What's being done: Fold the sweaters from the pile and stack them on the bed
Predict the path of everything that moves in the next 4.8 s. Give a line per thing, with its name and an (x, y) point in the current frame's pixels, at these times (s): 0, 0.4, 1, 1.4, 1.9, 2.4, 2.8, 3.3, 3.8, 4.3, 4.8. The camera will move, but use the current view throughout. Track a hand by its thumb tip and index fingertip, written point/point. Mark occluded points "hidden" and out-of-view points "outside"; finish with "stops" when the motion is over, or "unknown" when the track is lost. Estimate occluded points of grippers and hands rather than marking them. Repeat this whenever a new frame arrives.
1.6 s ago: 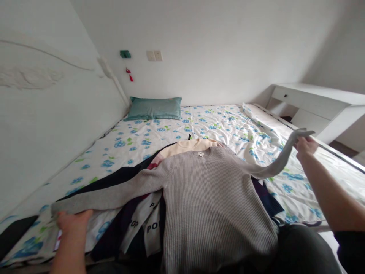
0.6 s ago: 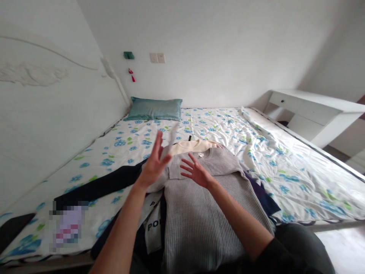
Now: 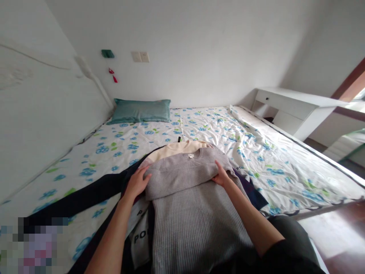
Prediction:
gray ribbed sweater: (197, 202) (196, 198) (197, 198) (199, 199) (201, 199) (201, 195) (200, 195) (202, 196) (201, 195) (200, 195) (198, 190)
left hand: (150, 174)/(151, 168) (154, 166)/(154, 164) (171, 186)/(173, 175) (169, 183)/(176, 179) (173, 192)/(174, 183) (155, 176)/(151, 169) (157, 178)/(157, 168) (158, 176)/(148, 166) (161, 170)/(160, 169) (159, 160)/(156, 158) (161, 161)/(159, 158)
right hand: (210, 162)/(209, 166) (220, 158)/(221, 159) (229, 175)/(229, 168) (235, 174)/(229, 174) (231, 171)/(230, 175) (230, 163)/(229, 164) (226, 163)/(227, 164) unknown

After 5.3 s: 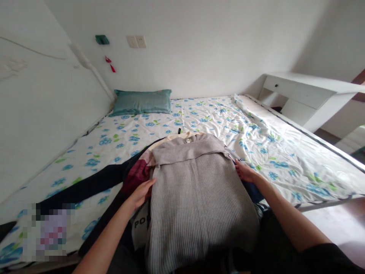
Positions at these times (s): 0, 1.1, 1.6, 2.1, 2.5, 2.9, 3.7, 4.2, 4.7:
gray ribbed sweater: (197, 186) (195, 184) (195, 180) (196, 179) (195, 179) (195, 210) (196, 214) (198, 216) (199, 213)

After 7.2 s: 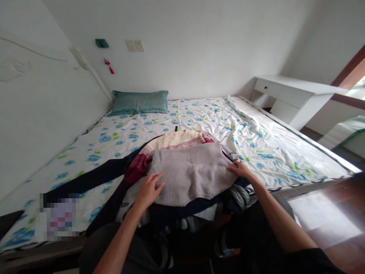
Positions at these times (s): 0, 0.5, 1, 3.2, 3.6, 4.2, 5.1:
gray ribbed sweater: (191, 174) (191, 175) (191, 174) (263, 133) (281, 157) stops
cream, burgundy and navy striped sweater: (177, 142) (177, 142) (177, 142) (177, 142) (177, 142) (177, 142) (182, 171)
right hand: (229, 168)/(231, 167) (231, 168)/(234, 170) (223, 166)/(223, 165) unknown

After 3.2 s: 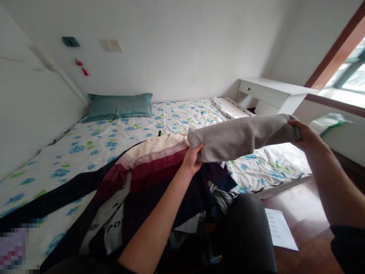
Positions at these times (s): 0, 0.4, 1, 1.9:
gray ribbed sweater: (242, 137) (263, 159) stops
left hand: (206, 144)/(205, 141) (231, 182)/(226, 175) (170, 237)/(177, 207) (147, 223)/(148, 226)

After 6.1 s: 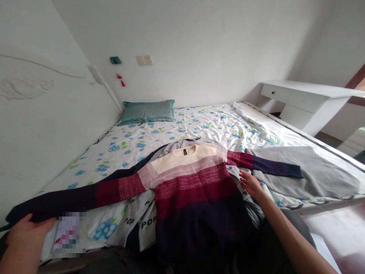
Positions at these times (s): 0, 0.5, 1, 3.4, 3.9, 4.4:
cream, burgundy and navy striped sweater: hidden hidden (195, 190) (195, 201) (195, 205) (190, 201)
right hand: (239, 173)/(240, 171) (266, 170)/(269, 169) (258, 168)/(259, 170) (260, 136)/(267, 129) (173, 197)/(165, 197) (216, 160)/(209, 162)

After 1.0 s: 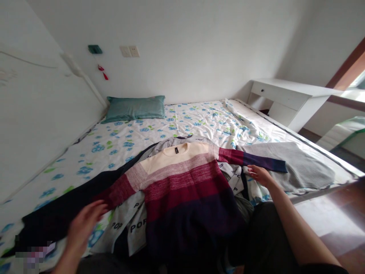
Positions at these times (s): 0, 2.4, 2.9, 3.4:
cream, burgundy and navy striped sweater: (187, 190) (186, 201) (187, 205) (182, 201)
left hand: (106, 201)/(101, 208) (76, 211)/(71, 210) unknown
right hand: (248, 165)/(249, 167) (250, 134)/(257, 127) (163, 198)/(156, 199) (208, 159)/(201, 160)

